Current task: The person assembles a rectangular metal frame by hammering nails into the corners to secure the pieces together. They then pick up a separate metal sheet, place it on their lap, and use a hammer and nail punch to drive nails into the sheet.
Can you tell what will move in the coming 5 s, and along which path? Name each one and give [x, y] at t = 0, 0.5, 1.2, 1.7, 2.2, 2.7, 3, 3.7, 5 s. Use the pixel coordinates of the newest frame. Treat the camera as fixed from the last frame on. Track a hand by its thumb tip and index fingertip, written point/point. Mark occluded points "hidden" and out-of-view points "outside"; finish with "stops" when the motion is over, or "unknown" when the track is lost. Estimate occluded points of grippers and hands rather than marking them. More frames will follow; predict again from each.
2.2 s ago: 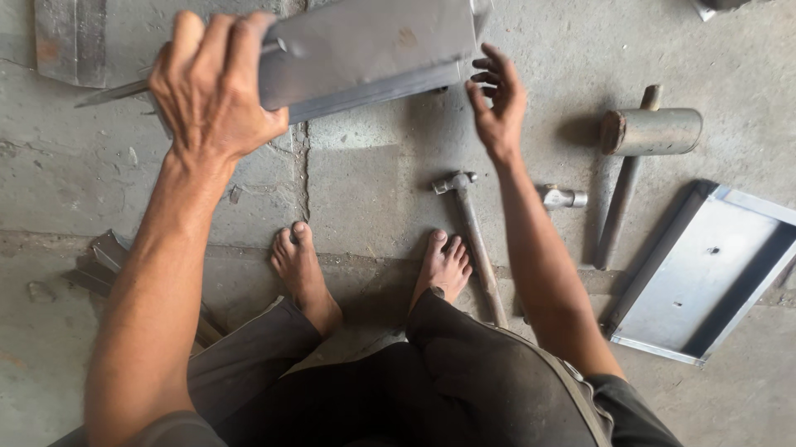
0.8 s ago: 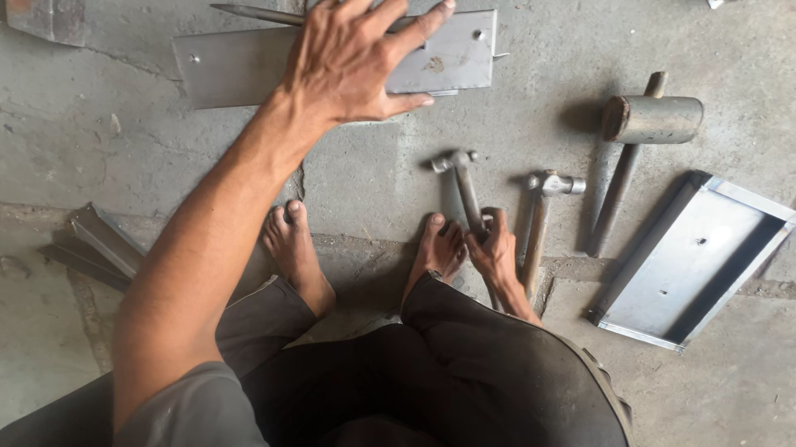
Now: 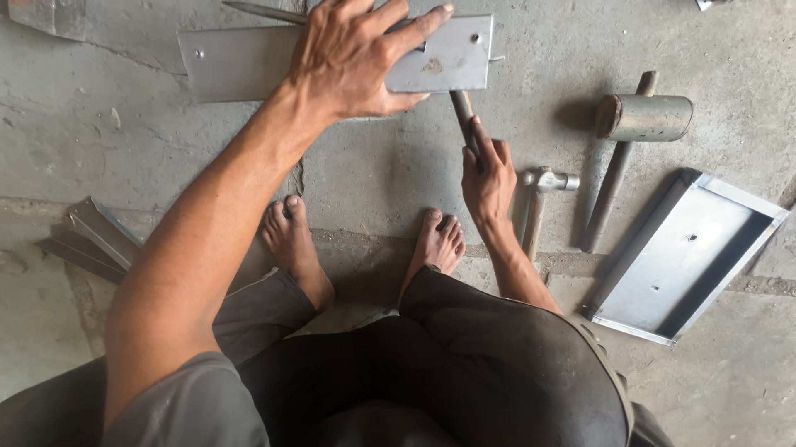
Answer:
pointed steel punch: [298, 17] [358, 34] [467, 129] [469, 110] [473, 88] [482, 72] [485, 74] [486, 76] [488, 81]
small ball-peen hammer with dark handle: [470, 130] [468, 195] [485, 217] [485, 217] [481, 190] [532, 192] [607, 171] [607, 187] [592, 181]
left hand: [415, 100]/[439, 12] [439, 109]/outside [490, 170]/[480, 179] [468, 118]/[482, 119] [473, 94]/[456, 72] [479, 81]/[456, 78] [478, 79]/[463, 71] stops
right hand: [471, 153]/[479, 128] [466, 209]/[479, 185] [524, 139]/[528, 123] [499, 204]/[502, 191] [474, 220]/[489, 193] [506, 230]/[527, 203] [567, 225]/[596, 202] [559, 226]/[579, 204] [560, 227]/[583, 201]

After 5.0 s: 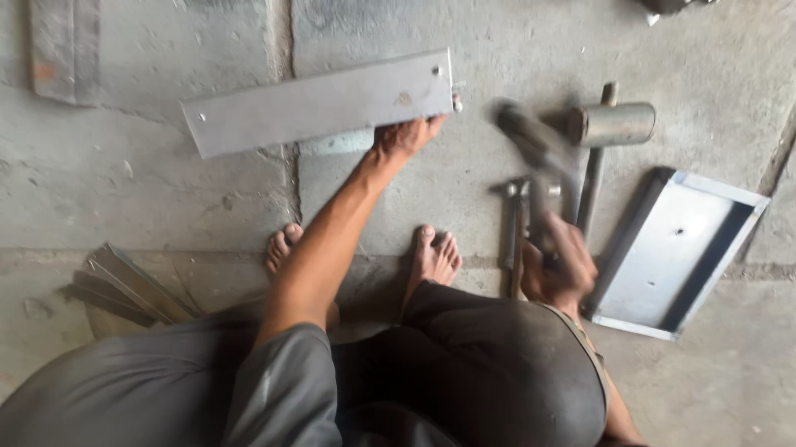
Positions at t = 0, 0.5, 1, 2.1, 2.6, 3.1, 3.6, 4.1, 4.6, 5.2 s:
folded sheet metal box: [321, 103] [321, 103] [315, 105] [372, 62] [502, 53] [501, 60] [519, 69] [509, 76] [505, 79] [516, 64]
pointed steel punch: [456, 106] [456, 104] hidden [239, 111] [356, 53] [358, 64] [377, 88] [372, 94] [364, 97] [365, 125]
small ball-peen hammer with dark handle: [545, 192] [481, 222] [476, 237] stops
left hand: [446, 103]/[430, 96] [447, 98]/[431, 94] [432, 103]/[423, 91] [242, 100]/[215, 86] [368, 35]/[361, 32] [376, 45]/[365, 45] [390, 81]/[379, 77] [383, 90]/[375, 87] [376, 93]/[368, 92] [362, 127]/[364, 118]
right hand: [532, 234]/[546, 209] [489, 235]/[497, 207] [454, 92]/[454, 76] [517, 57]/[506, 36] [532, 103]/[514, 103] [376, 127]/[386, 90] [458, 111]/[466, 83] [462, 114]/[467, 85] [456, 120]/[460, 87] [456, 120]/[458, 98]

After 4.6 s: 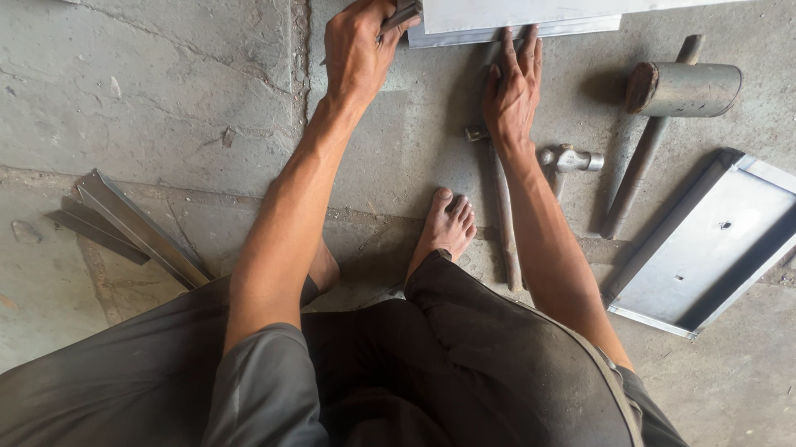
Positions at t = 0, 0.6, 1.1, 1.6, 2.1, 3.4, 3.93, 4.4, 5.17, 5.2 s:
folded sheet metal box: [572, 15] outside stops
pointed steel punch: [396, 20] [392, 57] [458, 84] [447, 57] [440, 54] [446, 57] [442, 52] [445, 37] [457, 66] [461, 65]
small ball-peen hammer with dark handle: [504, 205] [504, 205] [504, 205] [504, 205] [516, 190] [520, 153] [507, 135] [493, 153] [489, 178] [489, 178]
left hand: [410, 17]/[401, 13] [388, 60]/[392, 48] [463, 75]/[455, 50] [442, 46]/[449, 38] [443, 41]/[442, 32] [438, 36]/[438, 19] [437, 29]/[433, 20] [437, 23]/[435, 19] [457, 48]/[463, 27] [496, 53]/[498, 19]
right hand: [499, 67]/[511, 26] [499, 67]/[505, 40] [493, 66]/[505, 40] [493, 146]/[509, 126] [507, 206]/[525, 192] [518, 143]/[526, 114] [508, 141]/[517, 118] [478, 161]/[491, 152] [442, 43]/[450, 29] [446, 41]/[457, 25]

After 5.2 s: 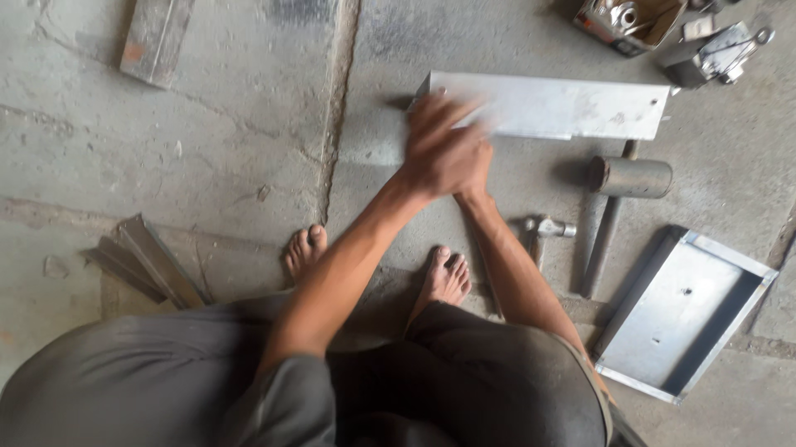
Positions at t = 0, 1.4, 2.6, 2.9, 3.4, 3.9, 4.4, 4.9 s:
folded sheet metal box: [545, 107] [463, 59] [467, 75] [464, 57] [458, 71] [463, 61] [464, 41] [468, 67]
pointed steel punch: [459, 150] [695, 94] [647, 78] [636, 75] [663, 40] [693, 1] outside outside
left hand: [486, 143]/[488, 123] [515, 101]/[527, 25] [507, 114]/[528, 41] [504, 95]/[528, 17] [498, 111]/[514, 41] [502, 105]/[518, 31] [506, 80]/[528, 2] [453, 86]/[452, 30]
right hand: [448, 133]/[456, 123] [775, 104]/[795, 77] unknown

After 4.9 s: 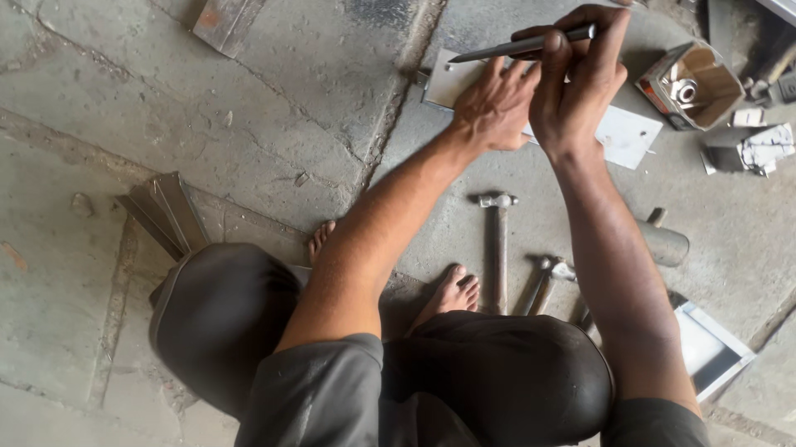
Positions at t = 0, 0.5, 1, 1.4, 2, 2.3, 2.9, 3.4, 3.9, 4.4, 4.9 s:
folded sheet metal box: [537, 112] [540, 120] [542, 123] [545, 114] [552, 113] [549, 117] [547, 125] [545, 115] [535, 115] [529, 111] [641, 143]
pointed steel punch: [522, 46] outside outside [493, 33] [546, 132] [532, 103] [494, 25] [513, 88] outside [636, 184] [732, 197]
left hand: [517, 125]/[531, 73] [521, 150]/[534, 108] [534, 131]/[547, 71] [539, 128]/[559, 51] [546, 142]/[556, 72] [537, 136]/[546, 83] [525, 147]/[545, 87] [564, 109]/[561, 53] [527, 126]/[545, 65] [514, 140]/[549, 72] [541, 77]/[546, 49]
right hand: [566, 32]/[578, 23] [529, 42]/[536, 32] [453, 6]/outside [524, 38]/[536, 32] [554, 65]/[559, 61] [434, 74]/[424, 58] outside [500, 16]/[509, 6] outside [644, 191]/[640, 180] [683, 185]/[713, 159]

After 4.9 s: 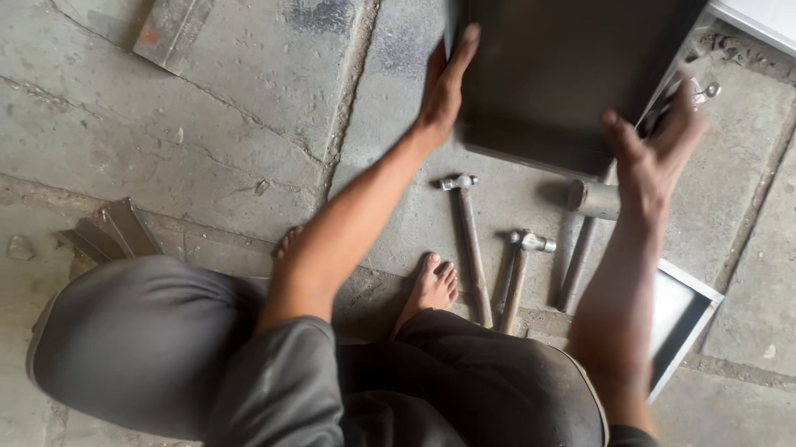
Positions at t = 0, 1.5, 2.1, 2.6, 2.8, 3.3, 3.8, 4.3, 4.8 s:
folded sheet metal box: [572, 81] [459, 100] [461, 100] [462, 101] [461, 104] [456, 106] [463, 93] [467, 90] [463, 113]
pointed steel punch: [659, 109] [662, 120] [659, 121] [634, 111] [646, 97] [569, 81] [608, 123] [582, 138] [599, 62]
left hand: [472, 34]/[473, 17] [534, 150]/[546, 86] [535, 149]/[545, 86] [536, 148]/[549, 84] [538, 148]/[544, 89] [528, 153]/[538, 95] [529, 145]/[539, 85] [530, 151]/[552, 82] [529, 159]/[546, 94]
right hand: [616, 107]/[636, 81] [695, 106]/[687, 112] [691, 109]/[682, 115] [654, 99]/[651, 104] [659, 96]/[653, 92] [600, 47]/[603, 54] [637, 118]/[611, 130] [662, 68]/[652, 73] [648, 46]/[637, 51]

